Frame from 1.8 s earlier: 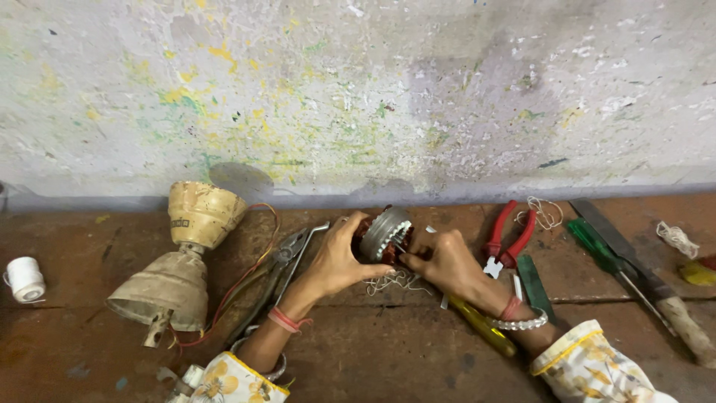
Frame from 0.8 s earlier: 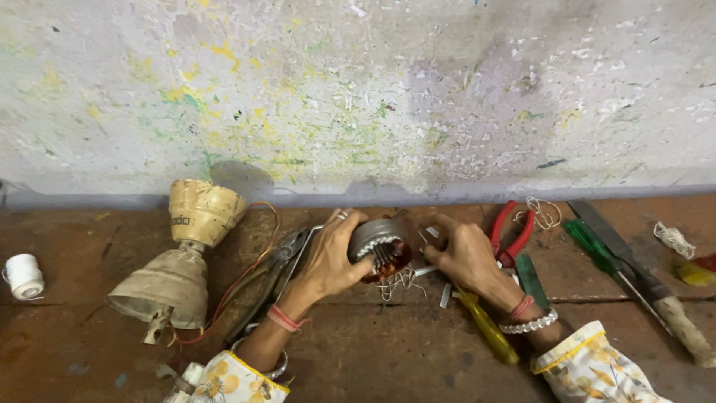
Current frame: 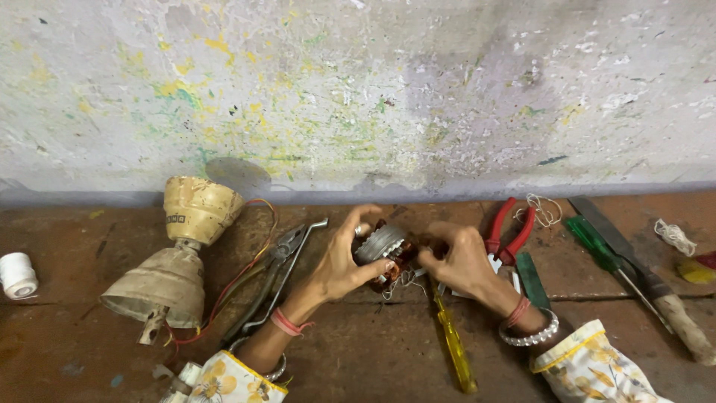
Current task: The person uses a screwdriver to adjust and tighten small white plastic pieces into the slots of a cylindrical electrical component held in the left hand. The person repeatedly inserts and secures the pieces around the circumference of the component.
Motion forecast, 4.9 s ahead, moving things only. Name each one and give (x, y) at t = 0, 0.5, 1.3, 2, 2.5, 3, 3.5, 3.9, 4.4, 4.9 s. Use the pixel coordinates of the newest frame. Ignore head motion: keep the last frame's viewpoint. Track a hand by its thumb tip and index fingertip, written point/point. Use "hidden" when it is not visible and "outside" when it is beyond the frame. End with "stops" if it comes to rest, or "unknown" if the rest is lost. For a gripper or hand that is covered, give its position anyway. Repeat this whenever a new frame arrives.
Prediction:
cylindrical motor stator with copper windings: (384, 251) (389, 250) (391, 228) (392, 228) (390, 227) (391, 226) (391, 230) stops
yellow-handled screwdriver: (447, 326) (447, 326) (447, 326) (447, 326) (447, 326) (447, 326) (447, 326) (456, 322) (465, 310) (462, 314)
left hand: (392, 266)/(380, 211) (382, 260)/(381, 205) (388, 260)/(375, 200) (391, 261)/(377, 200) (391, 261)/(376, 199) (389, 251)/(373, 197) (382, 243)/(371, 221) (380, 254)/(365, 234) (374, 252)/(360, 228) (372, 254)/(362, 235)
right hand: (429, 252)/(422, 239) (412, 258)/(408, 236) (425, 253)/(413, 240) (412, 248)/(412, 239) (414, 252)/(418, 246) (468, 243)/(461, 234) (428, 272)/(438, 264) (432, 269)/(432, 262) (412, 271)/(412, 263) (413, 271)/(408, 268)

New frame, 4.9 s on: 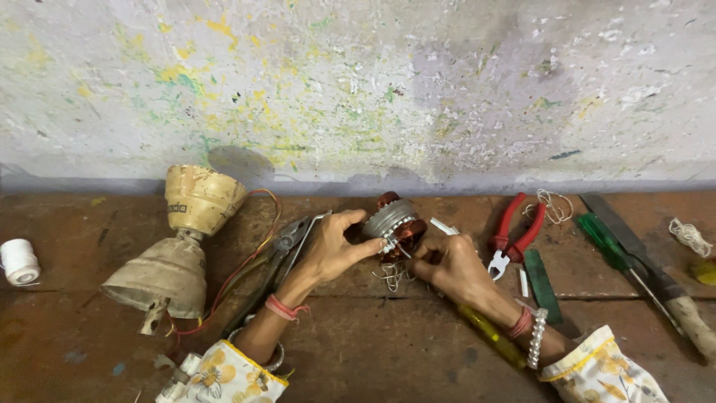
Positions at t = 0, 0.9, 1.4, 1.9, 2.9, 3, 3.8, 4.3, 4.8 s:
left hand: (378, 247)/(367, 227) (382, 243)/(367, 215) (382, 247)/(377, 230) (382, 246)/(376, 226) (377, 245)/(374, 228) (378, 245)/(369, 219) (357, 214)/(359, 193) (389, 271)/(389, 206) (378, 259)/(387, 204)
right hand: (418, 265)/(414, 262) (414, 260)/(409, 251) (416, 257)/(410, 251) (414, 259)/(412, 255) (413, 276)/(414, 267) (416, 271)/(416, 261) (431, 247)/(429, 210) (437, 254)/(426, 226) (415, 260)/(406, 248)

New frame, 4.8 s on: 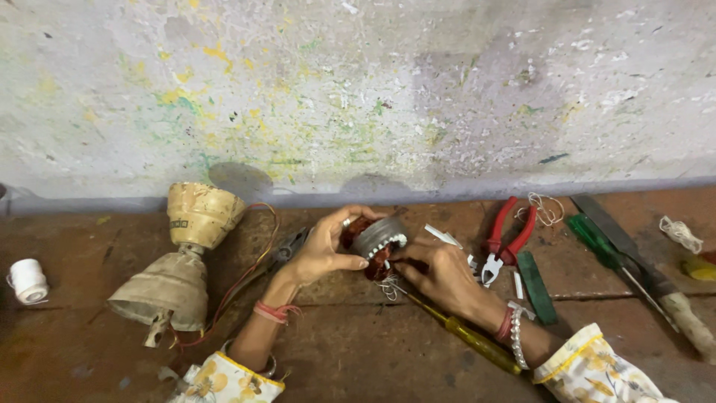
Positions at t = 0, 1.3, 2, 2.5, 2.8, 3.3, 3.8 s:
left hand: (368, 269)/(375, 215) (380, 270)/(374, 224) (380, 271)/(373, 227) (383, 265)/(374, 216) stops
right hand: (406, 269)/(397, 258) (407, 287)/(399, 275) (407, 294)/(392, 282) (408, 284)/(389, 271) (405, 277)/(399, 268) (403, 274)/(406, 264) (399, 275)/(403, 262)

